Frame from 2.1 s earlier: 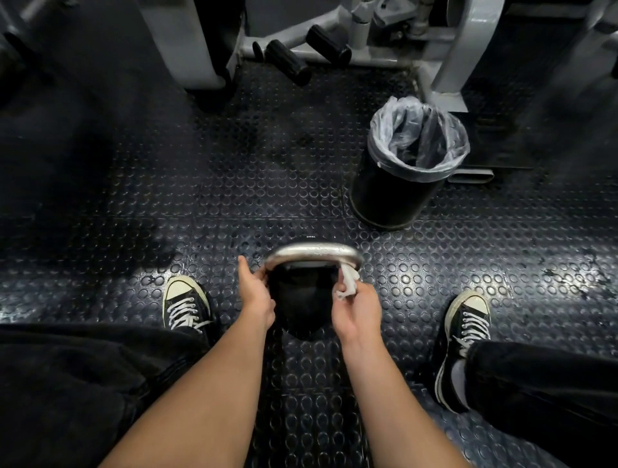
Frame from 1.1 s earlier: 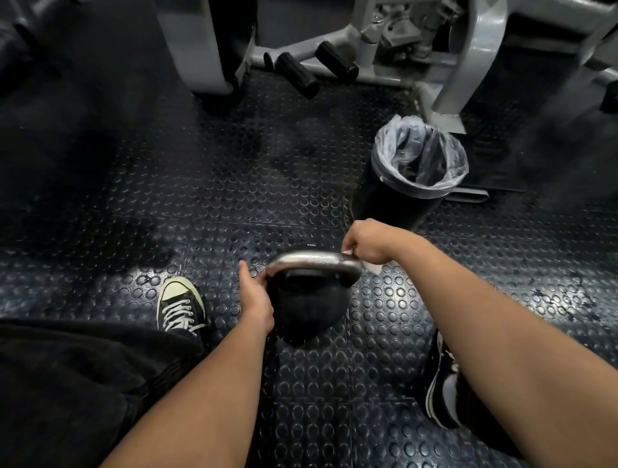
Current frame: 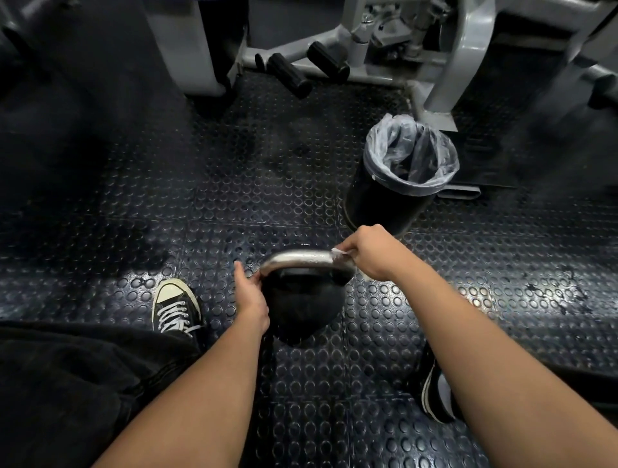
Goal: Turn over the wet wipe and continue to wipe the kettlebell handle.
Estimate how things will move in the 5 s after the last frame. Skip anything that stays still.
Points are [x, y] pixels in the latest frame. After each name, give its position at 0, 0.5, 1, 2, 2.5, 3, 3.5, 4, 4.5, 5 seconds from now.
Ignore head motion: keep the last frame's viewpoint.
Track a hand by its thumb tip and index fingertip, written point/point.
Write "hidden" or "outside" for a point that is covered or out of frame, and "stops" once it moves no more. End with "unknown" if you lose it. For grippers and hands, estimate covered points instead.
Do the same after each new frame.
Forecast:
white wet wipe: [341, 253] [349, 256] [344, 257] [346, 257] [345, 268] [340, 262] [346, 275] [334, 283] [341, 281] [333, 281]
right hand: [347, 256]/[337, 250] [368, 269]/[347, 253] [363, 285]/[347, 250] [353, 287]/[348, 255] [349, 300]/[347, 266] [346, 290]/[343, 259] [350, 294]/[350, 271] [341, 281]/[341, 277] [345, 281]/[345, 275] [337, 284]/[337, 283]

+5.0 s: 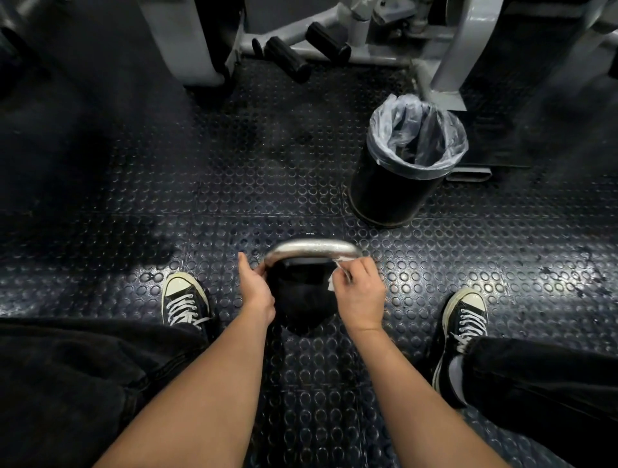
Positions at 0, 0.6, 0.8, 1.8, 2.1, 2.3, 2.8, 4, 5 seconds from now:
white wet wipe: [339, 270] [344, 267] [344, 269] [327, 269] [328, 270] [332, 273] [327, 269] [340, 233] [340, 239]
right hand: [342, 272]/[342, 271] [347, 268]/[345, 268] [348, 267]/[348, 270] [334, 268]/[342, 270] [334, 268]/[337, 267] [337, 269]/[337, 266] [334, 268]/[334, 262] [341, 228]/[332, 228] [343, 228]/[334, 236]

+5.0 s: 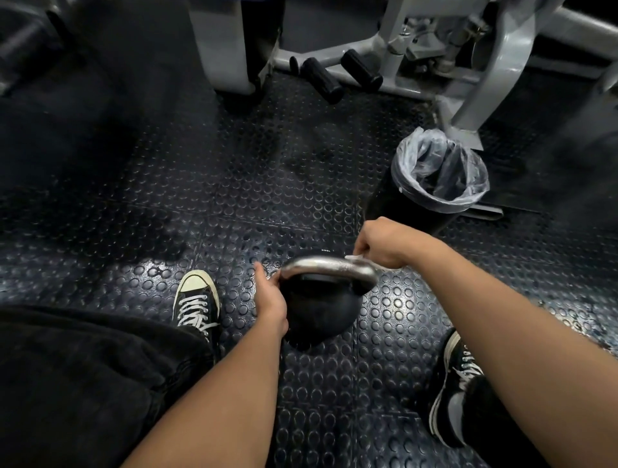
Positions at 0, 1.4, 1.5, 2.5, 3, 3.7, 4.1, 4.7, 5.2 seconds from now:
white wet wipe: [360, 261] [365, 264] [371, 266] [364, 269] [357, 271] [361, 270] [361, 279] stops
right hand: [366, 250]/[355, 257] [386, 284]/[360, 262] [392, 289]/[369, 264] [381, 291]/[367, 272] [373, 285]/[360, 275] [365, 280]/[363, 268] [365, 283]/[366, 275] [361, 286]/[360, 280] [361, 283]/[360, 277]

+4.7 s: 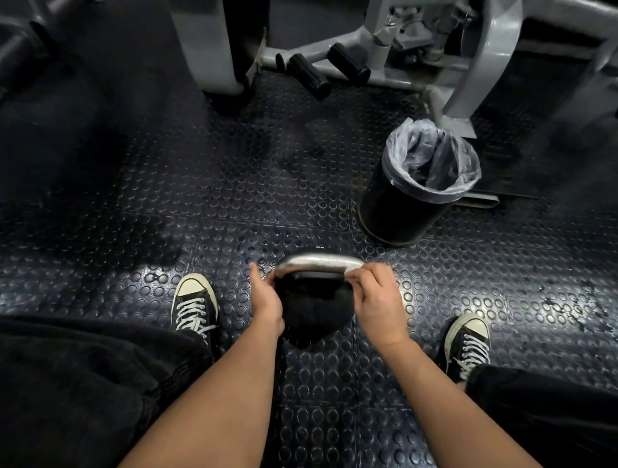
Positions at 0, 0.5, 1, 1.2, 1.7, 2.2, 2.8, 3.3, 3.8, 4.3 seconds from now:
white wet wipe: [351, 273] [350, 272] [331, 279] [329, 277] [336, 282] [330, 278] [337, 281] [329, 277] [336, 283] [385, 252]
right hand: [355, 281]/[353, 275] [355, 278]/[353, 272] [347, 282]/[356, 281] [341, 283]/[355, 284] [343, 285]/[350, 284] [338, 280]/[342, 277] [340, 283]/[343, 279] [337, 281]/[343, 273] [342, 287]/[344, 282] [394, 243]/[390, 231]

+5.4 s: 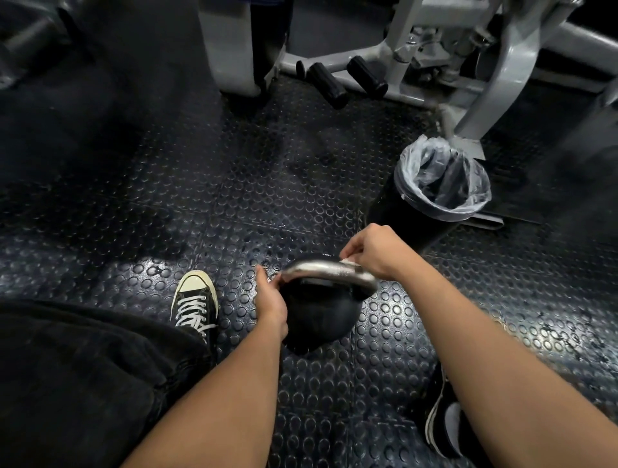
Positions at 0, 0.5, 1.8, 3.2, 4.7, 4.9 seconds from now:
white wet wipe: [350, 262] [355, 265] [351, 272] [353, 278] [343, 278] [353, 283]
right hand: [348, 261]/[343, 260] [360, 263]/[351, 260] [355, 270]/[348, 270] [361, 282]/[356, 275] [350, 287]/[348, 275] [357, 292]/[356, 281]

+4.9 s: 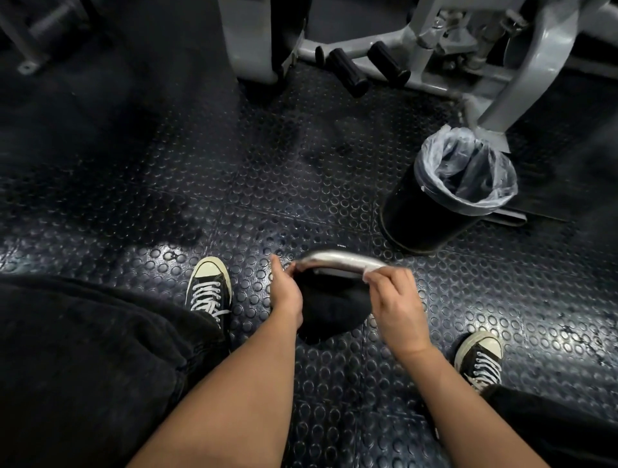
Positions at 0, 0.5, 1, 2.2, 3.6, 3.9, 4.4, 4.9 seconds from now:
white wet wipe: [369, 275] [360, 274] [371, 276] [349, 288] [356, 292] [350, 290] [362, 290] [381, 245]
right hand: [373, 284]/[372, 273] [364, 281]/[361, 277] [371, 286]/[371, 280] [365, 285]/[367, 287] [361, 286]/[359, 279] [358, 284]/[356, 276] [368, 283]/[359, 280] [389, 232]/[386, 216]

